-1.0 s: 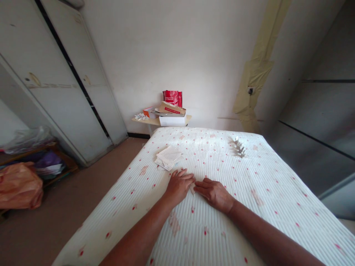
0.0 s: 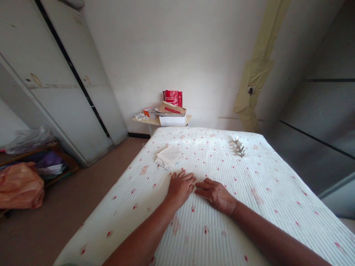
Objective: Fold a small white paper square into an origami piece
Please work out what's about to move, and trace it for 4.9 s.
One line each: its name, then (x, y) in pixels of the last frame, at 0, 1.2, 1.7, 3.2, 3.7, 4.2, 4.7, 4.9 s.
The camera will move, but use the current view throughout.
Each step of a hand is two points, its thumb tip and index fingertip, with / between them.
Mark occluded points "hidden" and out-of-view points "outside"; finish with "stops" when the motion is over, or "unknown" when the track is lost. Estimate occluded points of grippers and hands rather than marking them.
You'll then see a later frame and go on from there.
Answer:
left hand: (193, 186)/(197, 180) (192, 183)/(193, 180) (192, 188)/(190, 186) (187, 191)/(189, 191) (187, 191)/(190, 190) (187, 191)/(190, 190) (187, 191)/(191, 187) (185, 190)/(190, 187)
right hand: (200, 196)/(196, 195) (212, 190)/(206, 192) (208, 186)/(203, 186) (202, 187)/(200, 188) (199, 183)/(198, 183) (204, 185)/(202, 186) (198, 185)/(195, 187) (198, 184)/(197, 188)

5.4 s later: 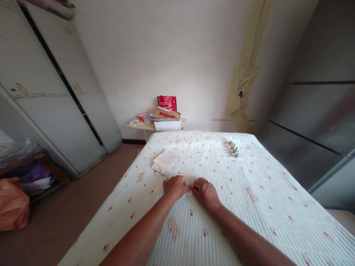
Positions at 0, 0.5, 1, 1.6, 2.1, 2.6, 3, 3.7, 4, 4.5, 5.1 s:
left hand: (189, 186)/(184, 187) (185, 187)/(183, 186) (177, 189)/(183, 186) (176, 199)/(185, 195) (174, 201)/(184, 196) (173, 202)/(184, 196) (173, 201)/(184, 196) (181, 201)/(185, 191) (180, 200)/(189, 191) (185, 202)/(192, 199) (184, 202)/(193, 198)
right hand: (195, 187)/(194, 191) (196, 187)/(194, 191) (195, 188)/(193, 190) (195, 188)/(192, 190) (192, 195)/(192, 189) (193, 195)/(193, 188) (201, 190)/(195, 188) (198, 209)/(190, 215) (196, 187)/(191, 182) (189, 190)/(187, 189) (191, 180)/(189, 181)

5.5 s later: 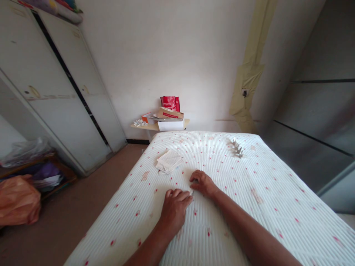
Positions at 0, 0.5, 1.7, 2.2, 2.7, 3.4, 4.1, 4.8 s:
small white folded paper: (191, 192) (191, 193) (189, 197) (189, 194) (189, 192) (188, 194) (193, 179) (195, 180)
left hand: (187, 202)/(197, 198) (187, 203)/(197, 198) (183, 217)/(192, 208) (184, 217)/(192, 208) (183, 218)/(193, 207) (180, 208)/(187, 201) (193, 183)/(190, 178) (195, 189)/(192, 178)
right hand: (193, 185)/(192, 183) (192, 190)/(191, 184) (191, 189)/(191, 182) (192, 200)/(189, 183) (201, 188)/(192, 181) (194, 195)/(193, 195) (200, 184)/(198, 183) (197, 183)/(199, 174)

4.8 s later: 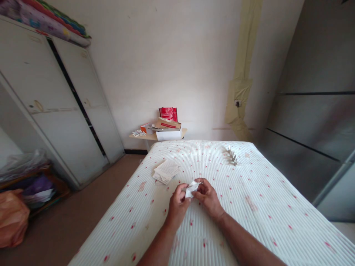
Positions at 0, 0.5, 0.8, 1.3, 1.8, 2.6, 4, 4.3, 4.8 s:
left hand: (191, 198)/(188, 187) (193, 202)/(193, 200) (191, 202)/(190, 202) (188, 197)/(188, 196) (187, 194)/(186, 194) (190, 198)/(186, 201) (187, 196)/(186, 198) (189, 198)/(187, 202) (192, 200)/(187, 205)
right hand: (193, 192)/(195, 183) (193, 195)/(194, 197) (193, 192)/(194, 195) (196, 189)/(197, 191) (192, 196)/(195, 200) (197, 189)/(198, 190) (192, 197)/(191, 196) (192, 194)/(194, 192) (194, 191)/(197, 193)

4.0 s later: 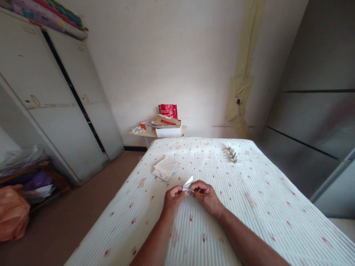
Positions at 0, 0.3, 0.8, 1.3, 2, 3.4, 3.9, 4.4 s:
small white folded paper: (187, 186) (190, 188) (192, 192) (189, 190) (188, 189) (189, 191) (188, 190) (189, 187)
left hand: (187, 192)/(186, 195) (189, 194)/(187, 198) (191, 197)/(187, 201) (187, 192)/(187, 189) (185, 189)/(183, 185) (188, 192)/(186, 196) (186, 190)/(185, 195) (184, 189)/(184, 193)
right hand: (192, 193)/(191, 192) (192, 190)/(194, 189) (194, 187)/(197, 189) (194, 187)/(197, 190) (194, 189)/(198, 192) (194, 190)/(197, 193) (196, 186)/(197, 191) (196, 189)/(196, 179)

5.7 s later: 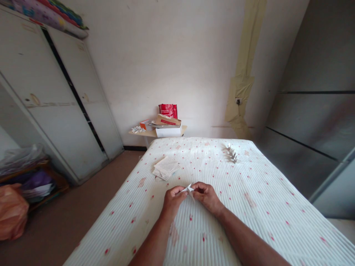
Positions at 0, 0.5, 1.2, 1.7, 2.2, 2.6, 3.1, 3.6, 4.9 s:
small white folded paper: (189, 190) (190, 194) (188, 187) (192, 192) (190, 196) (189, 193) (192, 197) stops
left hand: (188, 193)/(187, 195) (190, 195)/(187, 202) (188, 193)/(185, 198) (190, 195)/(185, 201) (190, 194)/(187, 201) (186, 189)/(186, 195) (183, 198)/(190, 198) (189, 202)/(189, 204) (186, 200)/(189, 203)
right hand: (191, 193)/(192, 192) (192, 192)/(191, 194) (192, 197)/(190, 185) (193, 190)/(195, 193) (193, 189)/(194, 192) (194, 189)/(196, 193) (202, 195)/(200, 196) (198, 199)/(196, 204) (198, 198)/(196, 203)

